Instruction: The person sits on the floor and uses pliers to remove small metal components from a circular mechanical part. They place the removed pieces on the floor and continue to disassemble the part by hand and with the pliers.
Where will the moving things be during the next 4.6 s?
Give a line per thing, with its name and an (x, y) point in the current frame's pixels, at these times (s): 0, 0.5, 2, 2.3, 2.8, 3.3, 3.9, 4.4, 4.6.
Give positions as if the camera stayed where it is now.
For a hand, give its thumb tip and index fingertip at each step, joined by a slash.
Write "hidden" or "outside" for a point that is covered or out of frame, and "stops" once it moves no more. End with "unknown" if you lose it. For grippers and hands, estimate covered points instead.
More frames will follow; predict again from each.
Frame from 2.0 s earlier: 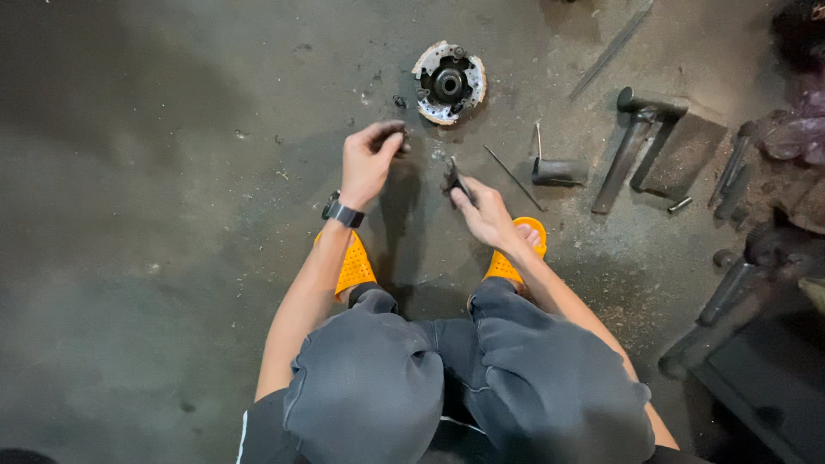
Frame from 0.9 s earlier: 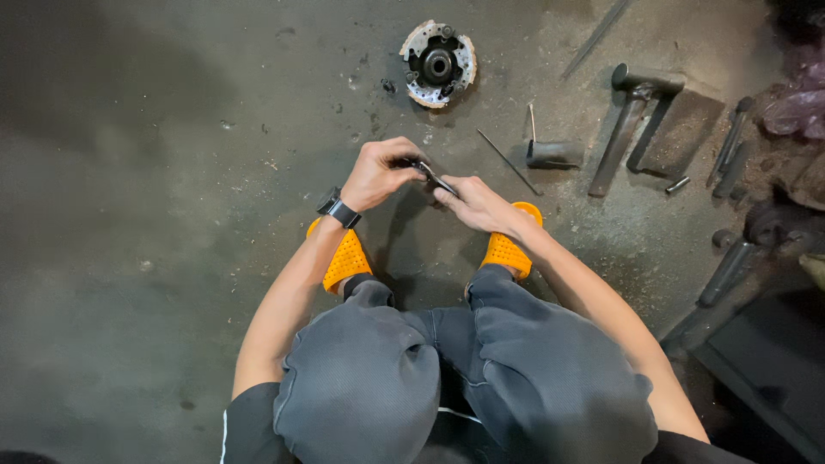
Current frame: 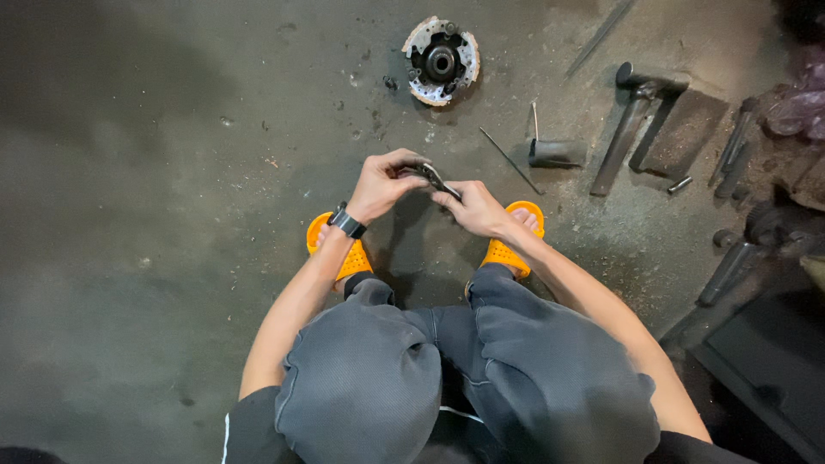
round centrifugal clutch assembly: (441, 62) (441, 62) (442, 70) (441, 71) (439, 71) (439, 71) (434, 107) stops
metal pliers: (440, 184) (491, 35) (477, 120) (469, 114) (544, 110) (455, 85) (445, 103) (451, 108) (518, 109)
small dark clutch spring: (411, 170) (406, 134) hidden hidden hidden hidden hidden hidden (392, 126)
left hand: (430, 183)/(429, 165) (406, 141)/(407, 135) (452, 98)/(446, 101) (452, 99)/(448, 98) (380, 81)/(375, 67) (381, 91)/(376, 73) (415, 133)/(418, 129) (415, 135)/(416, 125) (390, 130)/(393, 121)
right hand: (432, 196)/(444, 213) (483, 59)/(487, 69) (473, 133)/(463, 149) (466, 119)/(475, 126) (529, 114)/(520, 117) (456, 98)/(458, 85) (467, 110)/(450, 93) (481, 108)/(458, 100) (505, 109)/(498, 98)

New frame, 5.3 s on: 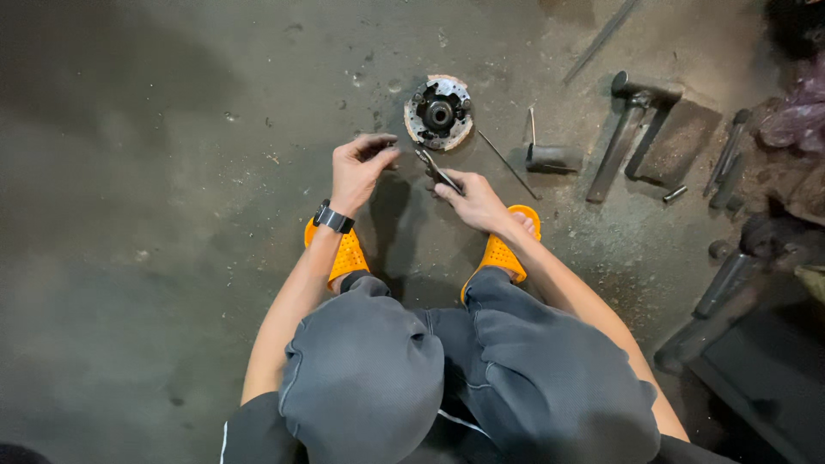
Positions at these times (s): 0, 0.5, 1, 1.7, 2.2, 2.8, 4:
round centrifugal clutch assembly: (440, 113) (440, 113) (440, 113) (440, 113) (440, 113) (440, 134) (424, 83)
metal pliers: (440, 174) (431, 179) (431, 174) (435, 177) (436, 191) (490, 116) (460, 138)
small dark clutch spring: (389, 144) (391, 139) (402, 153) (404, 156) (414, 163) (415, 167) hidden
left hand: (399, 151)/(394, 139) (389, 143)/(392, 128) (423, 170)/(418, 152) (426, 173)/(429, 154) (419, 166)/(424, 155) (417, 172)/(417, 166) (433, 108)/(426, 108)
right hand: (435, 188)/(427, 174) (430, 189)/(423, 186) (429, 183)/(435, 196) (428, 190)/(443, 197) (433, 197)/(442, 215) (475, 125)/(477, 139) (450, 147)/(452, 165)

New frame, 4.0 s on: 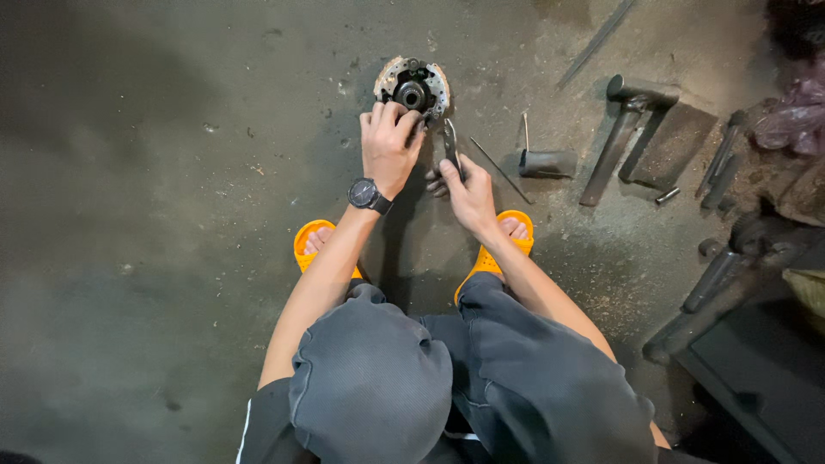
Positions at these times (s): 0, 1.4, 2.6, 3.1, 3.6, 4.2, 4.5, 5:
round centrifugal clutch assembly: (412, 94) (411, 149) (401, 174) (393, 170) (387, 192) (396, 180) stops
metal pliers: (451, 148) (473, 59) stops
thin metal hook rod: (500, 170) (480, 180) hidden hidden hidden hidden hidden hidden
left hand: (422, 121)/(415, 122) (413, 181)/(414, 119) (390, 183)/(378, 150) (387, 185)/(378, 151) (376, 185)/(375, 172) (383, 178)/(374, 168) (381, 176)/(372, 157) (380, 178)/(372, 161)
right hand: (441, 162)/(444, 178) (495, 169)/(491, 161) (426, 168)/(439, 169) (396, 182)/(406, 184) (385, 163)/(388, 175) (368, 143)/(386, 146) (376, 136)/(393, 142) (370, 122)/(386, 126)

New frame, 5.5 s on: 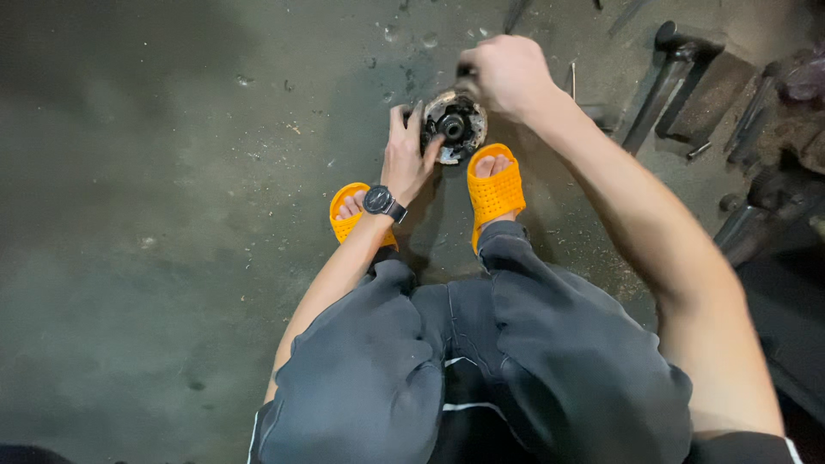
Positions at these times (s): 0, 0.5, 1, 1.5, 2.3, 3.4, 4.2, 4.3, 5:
round centrifugal clutch assembly: (454, 128) (459, 125) (429, 48) (426, 48) (432, 31) stops
metal pliers: (518, 12) (518, 12) outside (499, 66) (509, 29) (530, 37) stops
thin metal hook rod: hidden (524, 80) (538, 103) (538, 103) (538, 103) (538, 103) (504, 62) (490, 70) (478, 100)
left hand: (439, 135)/(423, 104) (427, 159)/(477, 100) (420, 104)/(413, 97) (449, 90)/(442, 71) (444, 80)/(445, 62) (437, 69)/(437, 59) (429, 70)/(428, 62) (434, 66)/(434, 61) (436, 67)/(440, 53)
right hand: (455, 83)/(466, 75) (528, 107)/(538, 103) outside (496, 78)/(498, 69) (505, 47)/(504, 54) (456, 62)/(458, 47) (502, 108)/(509, 104) (488, 101)/(487, 95) (461, 100)/(462, 99)

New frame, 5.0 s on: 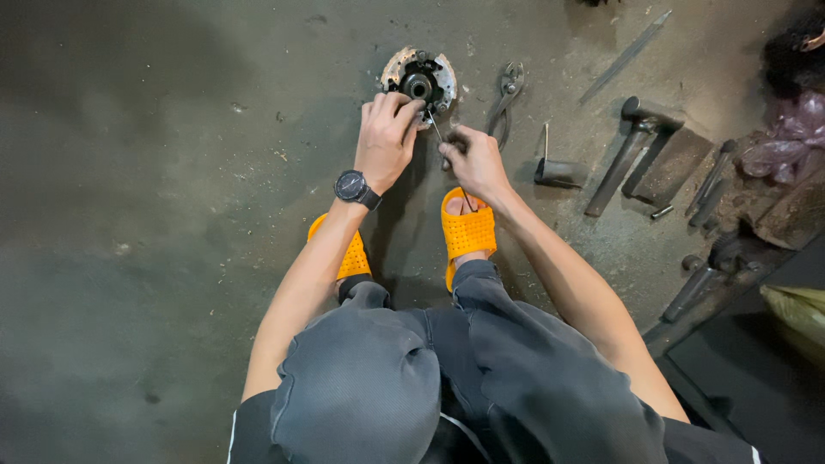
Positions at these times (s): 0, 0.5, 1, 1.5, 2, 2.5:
thin metal hook rod: (447, 155) (451, 135) (480, 168) (480, 174) (490, 173) (490, 173)
small dark clutch spring: (423, 110) (424, 132) (425, 153) (445, 163) (419, 119) hidden
left hand: (417, 117)/(421, 106) (425, 120)/(423, 110) (431, 159)/(427, 143) (442, 166)/(443, 162) (416, 122)/(419, 120) (427, 113)/(424, 109)
right hand: (440, 148)/(442, 146) (446, 136)/(448, 143) (478, 160)/(479, 151) (446, 160)/(451, 157) (500, 130)/(528, 109) (508, 77)/(508, 73)

